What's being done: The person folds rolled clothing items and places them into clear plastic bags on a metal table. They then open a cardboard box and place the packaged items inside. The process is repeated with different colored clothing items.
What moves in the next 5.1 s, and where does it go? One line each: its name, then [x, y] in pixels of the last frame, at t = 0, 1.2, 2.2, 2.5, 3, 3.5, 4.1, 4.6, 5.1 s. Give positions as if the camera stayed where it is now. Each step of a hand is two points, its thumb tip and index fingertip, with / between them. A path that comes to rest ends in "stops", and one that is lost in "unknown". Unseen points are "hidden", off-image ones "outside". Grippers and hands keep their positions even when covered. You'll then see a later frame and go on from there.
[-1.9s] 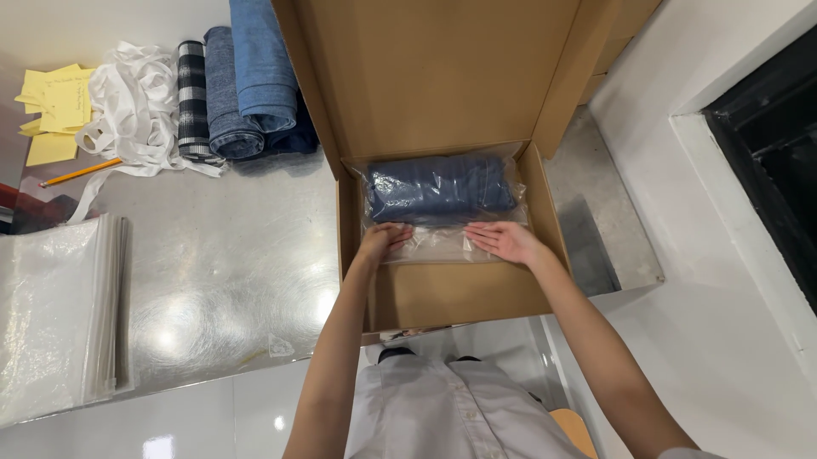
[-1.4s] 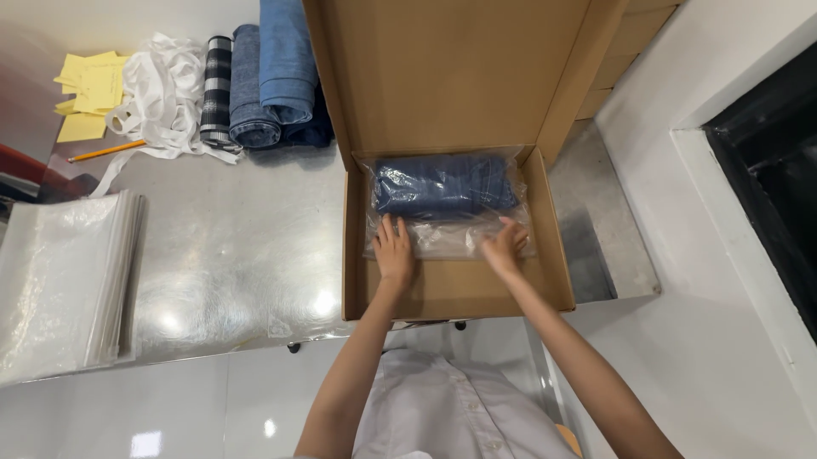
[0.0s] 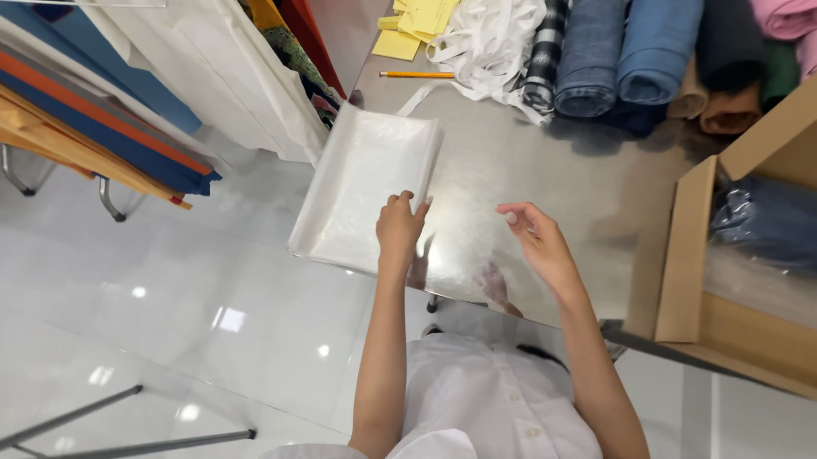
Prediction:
open cardboard box: [753, 255] [753, 255] [753, 255] outside outside outside outside outside outside
clear plastic bag: [368, 189] [451, 153] [458, 200] stops
clear plastic bag: [368, 189] [452, 151] [458, 200] stops
left hand: [426, 203]/[411, 198] [385, 159]/[392, 169] [569, 197]/[563, 198] [693, 208]/[677, 212] [801, 207]/[797, 213] [753, 189]/[753, 191] outside/[807, 221] outside/[816, 223] [679, 201]/[679, 199]
right hand: [509, 213]/[499, 208] [492, 178]/[478, 178] [609, 217]/[619, 198] [661, 204]/[658, 180] [750, 219]/[754, 190] [785, 225]/outside [801, 249]/outside [810, 250]/outside [733, 217]/[738, 199]

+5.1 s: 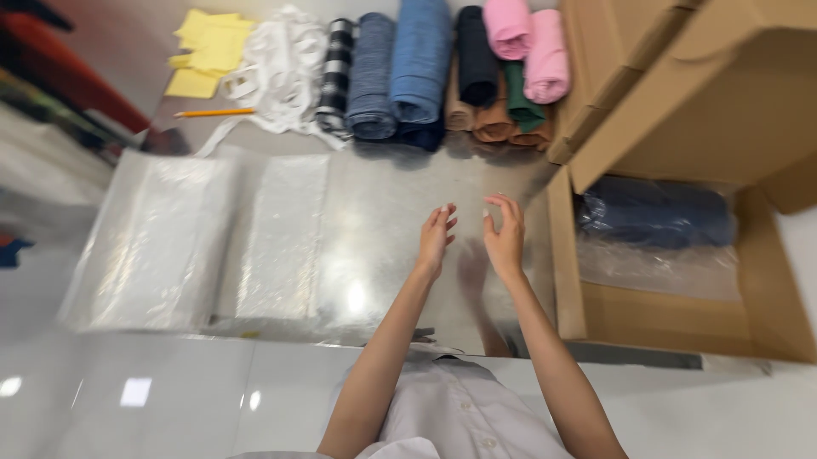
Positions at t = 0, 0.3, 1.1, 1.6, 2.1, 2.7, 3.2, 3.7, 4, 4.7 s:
open cardboard box: [683, 217] [652, 230] [699, 227] [703, 196] [700, 195] [703, 219] [711, 209] [724, 199] [732, 197] [423, 259]
left hand: [445, 207]/[453, 204] [364, 220]/[376, 216] [440, 188]/[455, 187] [428, 170]/[444, 168] [434, 169]/[450, 167] [490, 190]/[505, 190] [567, 181]/[562, 201] [573, 180]/[571, 181] [583, 169]/[582, 173] [500, 175]/[508, 173]
right hand: [487, 215]/[485, 199] [587, 180]/[659, 201] [616, 171]/[611, 190] [594, 156]/[632, 136] [594, 159]/[627, 132] [579, 177]/[611, 129] [582, 178]/[615, 133] [562, 184]/[595, 130] [568, 174]/[601, 127] [631, 189]/[635, 183]

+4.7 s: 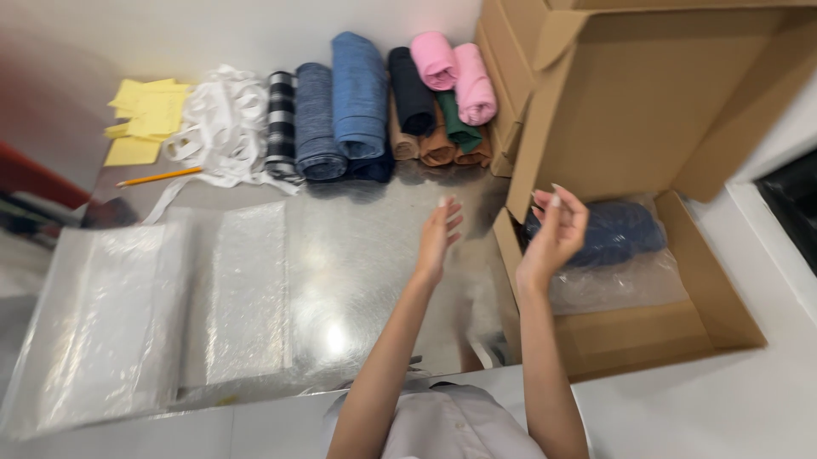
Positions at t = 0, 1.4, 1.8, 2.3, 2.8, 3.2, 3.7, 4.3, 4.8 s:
clear plastic bag: hidden [208, 296] [211, 296] [206, 299] [217, 296] [210, 300] [206, 292] [228, 289] [251, 272]
clear plastic bag: [232, 293] [226, 296] [232, 295] [228, 294] [115, 301] [99, 317] stops
left hand: [444, 201]/[453, 197] [269, 301]/[236, 290] [265, 301]/[243, 294] [259, 297]/[257, 302] [67, 318]/[69, 317] [26, 299]/[8, 297] [269, 262]/[264, 263] [295, 259]/[281, 261] [297, 226]/[298, 238]
right hand: [557, 197]/[560, 191] [273, 279]/[277, 272] [275, 280]/[276, 273] [267, 287]/[271, 274] [272, 280]/[275, 273] [273, 278]/[276, 273] [272, 272]/[275, 266] [356, 202]/[353, 201] [416, 138]/[415, 146]

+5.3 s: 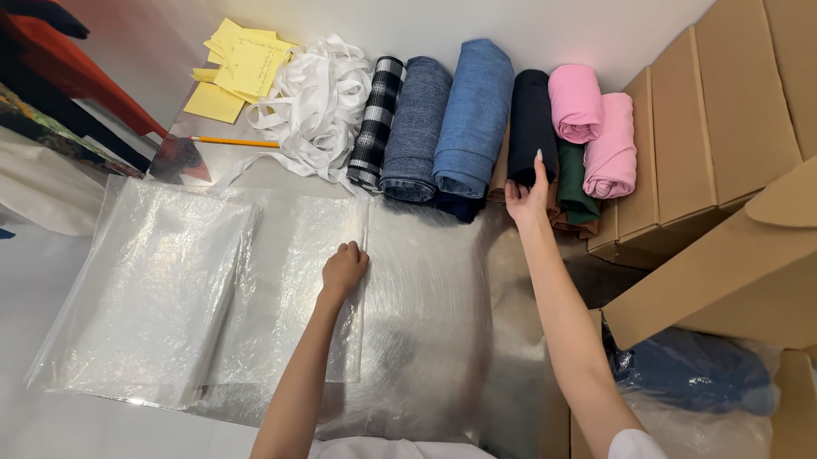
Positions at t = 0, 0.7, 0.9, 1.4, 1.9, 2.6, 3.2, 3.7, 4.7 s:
clear plastic bag: [300, 287] [297, 294] [296, 297] [288, 316] [288, 316] [295, 300] [294, 289] [300, 311] [274, 365]
black rolled garment: [531, 126] [535, 137] [540, 149] [409, 267] [354, 325] [408, 302] [417, 330] [416, 345] [380, 381]
left hand: [362, 254]/[356, 259] [366, 258]/[357, 262] [365, 261]/[356, 264] [409, 285]/[401, 258] [378, 314]/[358, 289] [370, 287]/[348, 286] [354, 292]/[351, 294] [375, 333]/[357, 331] [312, 376]/[310, 393]
right hand: [538, 154]/[530, 180] [553, 167]/[526, 175] [561, 189]/[530, 186] [445, 313]/[436, 311] [350, 332]/[364, 281] [414, 301]/[417, 284] [425, 318]/[413, 318] [417, 328]/[402, 324] [386, 378]/[376, 370]

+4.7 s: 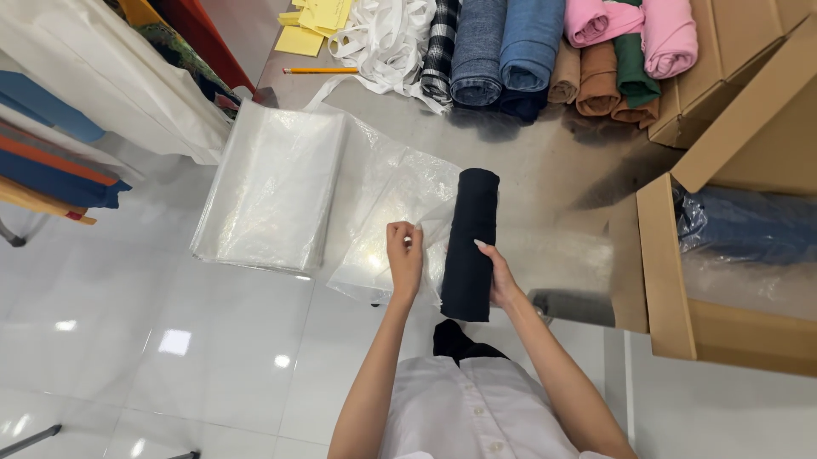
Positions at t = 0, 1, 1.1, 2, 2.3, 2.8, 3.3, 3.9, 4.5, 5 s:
clear plastic bag: [389, 217] [400, 286] [404, 287] [470, 283] [468, 272] [459, 261] [454, 242] [459, 251] [444, 259] [450, 269]
black rolled garment: [470, 244] [466, 320] [453, 300] [474, 273] [455, 267] [426, 216] [409, 174] [410, 183] [410, 183] [416, 194]
left hand: [419, 227]/[418, 242] [450, 298]/[439, 308] [458, 303]/[442, 318] [405, 291]/[374, 281] [412, 301]/[408, 300] [390, 308]/[390, 305] [379, 301]/[380, 299] [381, 301]/[383, 299] [420, 314]/[419, 316] [415, 353]/[413, 351]
right hand: [475, 239]/[461, 245] [452, 273]/[453, 274] [448, 241]/[440, 254] [475, 237]/[473, 243] [445, 229]/[456, 234] [414, 182]/[426, 189] [415, 150]/[416, 168] [420, 196]/[428, 192] [604, 333]/[594, 330] [571, 318]/[573, 312]

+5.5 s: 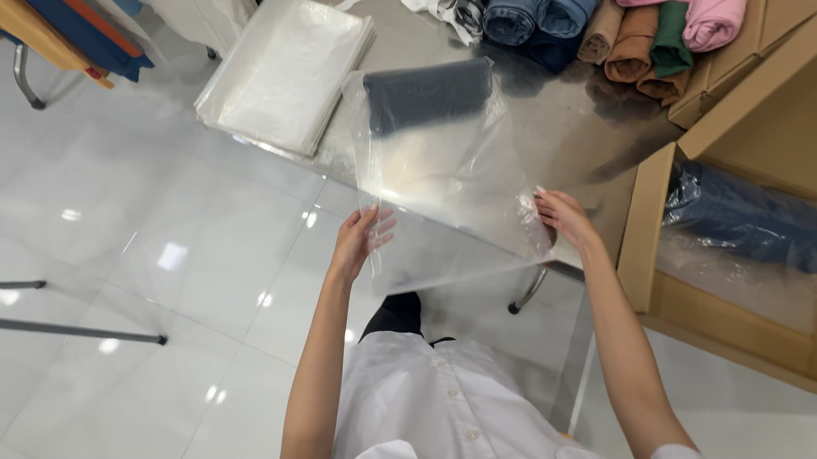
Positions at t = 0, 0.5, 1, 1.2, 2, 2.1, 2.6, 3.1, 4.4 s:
clear plastic bag: [444, 172] [444, 162] [464, 138] [470, 110] [460, 129] [459, 130] [461, 144] [461, 133] [463, 126]
black rolled garment: [428, 96] [429, 95] [460, 135] [467, 127] [467, 108] [466, 110] [466, 123] [469, 113] [474, 104]
left hand: [379, 205]/[382, 206] [373, 148]/[375, 154] [377, 60]/[379, 64] [383, 25]/[387, 33] [391, 123]/[376, 135] [395, 124]/[388, 127] [401, 141]/[388, 137] [416, 128]/[393, 118] [437, 156]/[447, 131]
right hand: [537, 189]/[539, 192] [519, 141]/[520, 146] [590, 88]/[591, 98] [601, 63]/[601, 74] [529, 155]/[528, 172] [527, 142]/[525, 153] [517, 167]/[526, 173] [513, 146]/[525, 167] [462, 160]/[460, 133]

